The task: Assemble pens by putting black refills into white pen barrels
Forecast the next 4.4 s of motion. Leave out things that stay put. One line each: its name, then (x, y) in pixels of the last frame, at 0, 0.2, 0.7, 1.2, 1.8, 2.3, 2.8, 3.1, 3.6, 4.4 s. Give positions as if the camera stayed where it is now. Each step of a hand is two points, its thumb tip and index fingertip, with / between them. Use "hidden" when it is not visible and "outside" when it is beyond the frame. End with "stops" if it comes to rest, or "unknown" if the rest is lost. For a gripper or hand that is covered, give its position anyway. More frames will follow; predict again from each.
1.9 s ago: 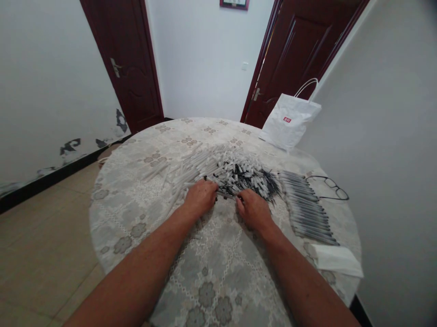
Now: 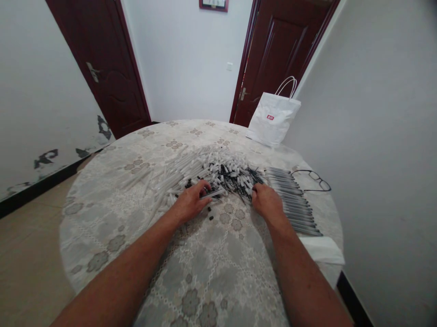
translucent white pen barrel: (211, 194) (211, 192) (208, 197) (207, 191) (212, 188) (214, 188) (210, 185) (213, 186) (216, 193) (198, 177)
black pen refill: hidden hidden hidden hidden (249, 178) (245, 180) (231, 187) hidden hidden hidden
left hand: (209, 199)/(211, 191) (210, 197)/(209, 192) (209, 197)/(207, 197) (206, 193)/(205, 193) (212, 189)/(212, 190) (213, 190)/(213, 190) (210, 186)/(209, 182) (210, 186)/(212, 184) (217, 192)/(220, 191) (197, 176)/(198, 179)
right hand: (255, 191)/(255, 193) (252, 196)/(255, 196) (243, 199)/(245, 197) (243, 197)/(244, 195) (245, 181)/(246, 180) (241, 183)/(241, 181) (234, 189)/(233, 187) (252, 179)/(242, 179) (237, 186)/(227, 180) (212, 221)/(215, 216)

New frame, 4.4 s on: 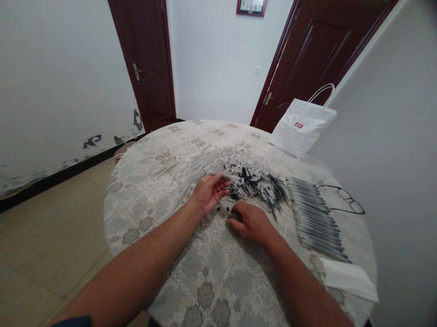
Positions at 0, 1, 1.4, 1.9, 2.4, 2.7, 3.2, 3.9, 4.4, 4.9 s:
translucent white pen barrel: (223, 175) (230, 181) stops
small black pen tip: (231, 214) (249, 189) (249, 189) (248, 189) (249, 191) stops
left hand: (222, 174)/(223, 177) (231, 180)/(228, 179) (231, 180)/(229, 180) (231, 180)/(229, 180) (232, 181)/(230, 182) (233, 182)/(231, 184) (237, 186)/(234, 188) (235, 184)/(232, 186) stops
right hand: (230, 220)/(233, 216) (252, 192)/(251, 188) (251, 193)/(250, 189) (250, 194)/(249, 191) (251, 195)/(249, 191) (253, 196)/(251, 187) (256, 194)/(251, 186) (253, 194)/(249, 204) (251, 195)/(249, 195) (251, 196)/(250, 194)

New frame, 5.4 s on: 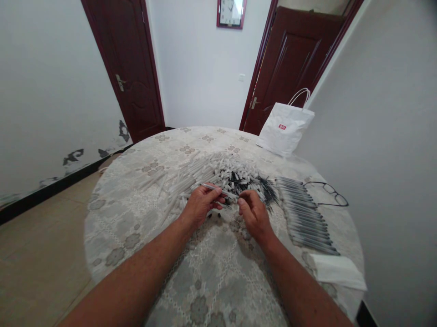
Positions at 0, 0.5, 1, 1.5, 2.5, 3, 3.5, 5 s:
translucent white pen barrel: (221, 191) (220, 191) (234, 190) (235, 192) (232, 193) (241, 190) (239, 192) (223, 196)
small pen end cap: hidden hidden hidden hidden hidden (221, 191) (220, 189) (211, 185)
left hand: (222, 189)/(220, 191) (223, 191)/(220, 192) (223, 199)/(224, 199) (221, 208)/(225, 205) (221, 210)/(223, 209) (221, 193)/(223, 192) (220, 190)/(222, 187) (211, 182)/(212, 181)
right hand: (241, 199)/(239, 200) (241, 198)/(240, 210) (251, 194)/(249, 193) (253, 194)/(250, 193) (251, 195)/(248, 193) (263, 191)/(259, 191) (259, 193)/(256, 191) (233, 204)/(233, 209)

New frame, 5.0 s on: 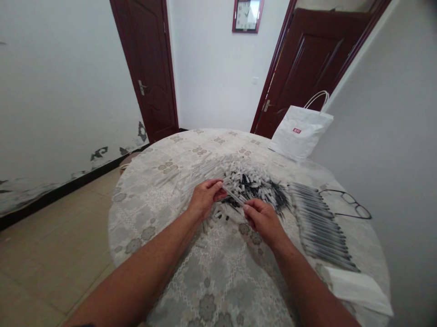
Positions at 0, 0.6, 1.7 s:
translucent white pen barrel: (234, 197) (240, 199) (325, 241)
left hand: (223, 183)/(223, 181) (238, 193)/(236, 192) (235, 190)/(233, 194)
right hand: (243, 206)/(244, 210) (246, 206)/(243, 207) (329, 245)/(322, 239)

